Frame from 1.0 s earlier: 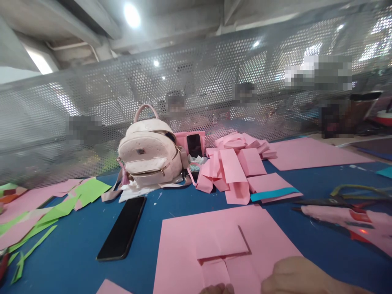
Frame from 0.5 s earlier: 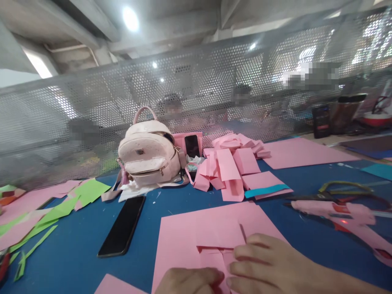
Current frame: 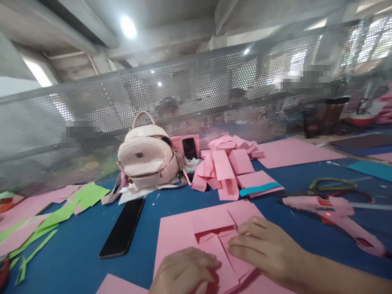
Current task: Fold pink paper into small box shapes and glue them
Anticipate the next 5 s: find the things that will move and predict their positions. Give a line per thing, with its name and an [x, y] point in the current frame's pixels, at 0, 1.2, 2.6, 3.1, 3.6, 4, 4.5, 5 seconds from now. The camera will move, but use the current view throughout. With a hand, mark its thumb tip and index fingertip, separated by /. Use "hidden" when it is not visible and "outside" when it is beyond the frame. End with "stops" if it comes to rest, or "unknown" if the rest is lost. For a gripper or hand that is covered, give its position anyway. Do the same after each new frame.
folded pink paper box: [219, 245] [212, 221] [208, 228] [208, 227] [210, 229] [210, 226] stops
right hand: [246, 249]/[230, 254] [230, 223]/[227, 194] [228, 243]/[220, 238] [229, 238]/[221, 233] [230, 240]/[220, 235] [229, 243]/[222, 237] [228, 234]/[223, 229] [233, 233]/[225, 228]

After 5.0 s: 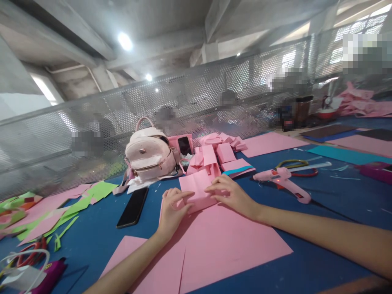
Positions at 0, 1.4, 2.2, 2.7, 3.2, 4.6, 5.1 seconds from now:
folded pink paper box: [197, 191] [199, 191] [198, 191] [195, 189] [209, 214] [207, 210] [203, 205]
left hand: [192, 200]/[194, 194] [188, 199]/[194, 195] [193, 201]/[198, 197] [185, 196]/[180, 179] [195, 214]/[196, 219] unknown
right hand: [211, 195]/[206, 192] [212, 194]/[204, 190] [208, 194]/[209, 186] [210, 191]/[214, 192] [215, 201]/[212, 206] [218, 206]/[221, 213] [216, 200]/[211, 206]

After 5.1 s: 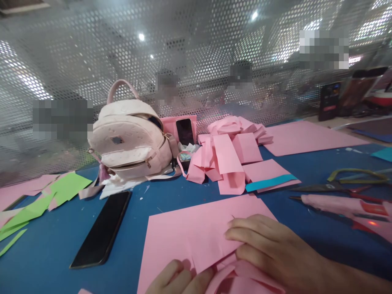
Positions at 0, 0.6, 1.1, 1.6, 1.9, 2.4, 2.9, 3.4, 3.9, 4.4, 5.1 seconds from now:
folded pink paper box: [220, 255] [216, 245] [208, 230] [205, 226] [207, 231] [210, 236] [208, 238] [211, 235] [211, 239] [212, 237] [211, 241]
right hand: [248, 257]/[234, 256] [245, 261]/[232, 252] [233, 232]/[242, 232] [230, 245]/[222, 241] [230, 242]/[220, 233] [237, 251]/[223, 240] [235, 239]/[226, 218] [239, 239]/[227, 233] [236, 239]/[226, 232] [233, 249]/[217, 235] [231, 253]/[217, 243]

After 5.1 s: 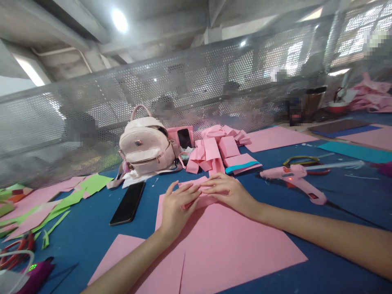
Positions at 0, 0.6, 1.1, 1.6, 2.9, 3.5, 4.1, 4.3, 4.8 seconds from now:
left hand: [198, 196]/[204, 194] [191, 197]/[199, 192] [189, 199]/[197, 196] [185, 202]/[192, 197] [199, 214]/[202, 194] [188, 202]/[198, 196] [200, 197]/[203, 196] stops
right hand: [208, 194]/[201, 192] [210, 190]/[206, 187] [211, 190]/[208, 189] [212, 190]/[211, 191] [213, 189]/[211, 188] [212, 187]/[211, 188] [207, 190]/[204, 191] [202, 195]/[200, 194] [201, 192]/[202, 193]

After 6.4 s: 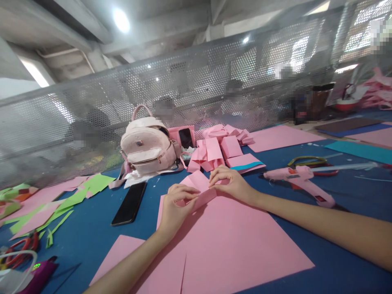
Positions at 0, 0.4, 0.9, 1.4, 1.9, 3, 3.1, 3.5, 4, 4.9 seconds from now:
left hand: [198, 197]/[201, 200] [194, 197]/[197, 199] [190, 199]/[192, 206] [188, 199]/[188, 208] [193, 196]/[194, 202] [193, 197]/[197, 203] [193, 197]/[197, 203] [194, 197]/[197, 203] [193, 198]/[197, 204] [187, 198]/[189, 206]

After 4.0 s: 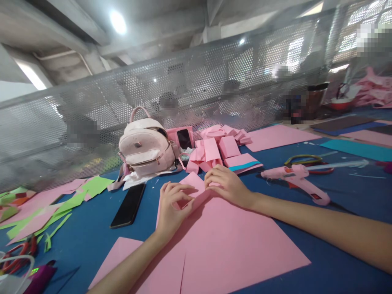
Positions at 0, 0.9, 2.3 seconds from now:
left hand: [192, 199]/[196, 204] [185, 198]/[187, 207] [198, 213]/[197, 190]
right hand: [206, 185]/[207, 191] [212, 182]/[213, 187] [211, 188]/[203, 178]

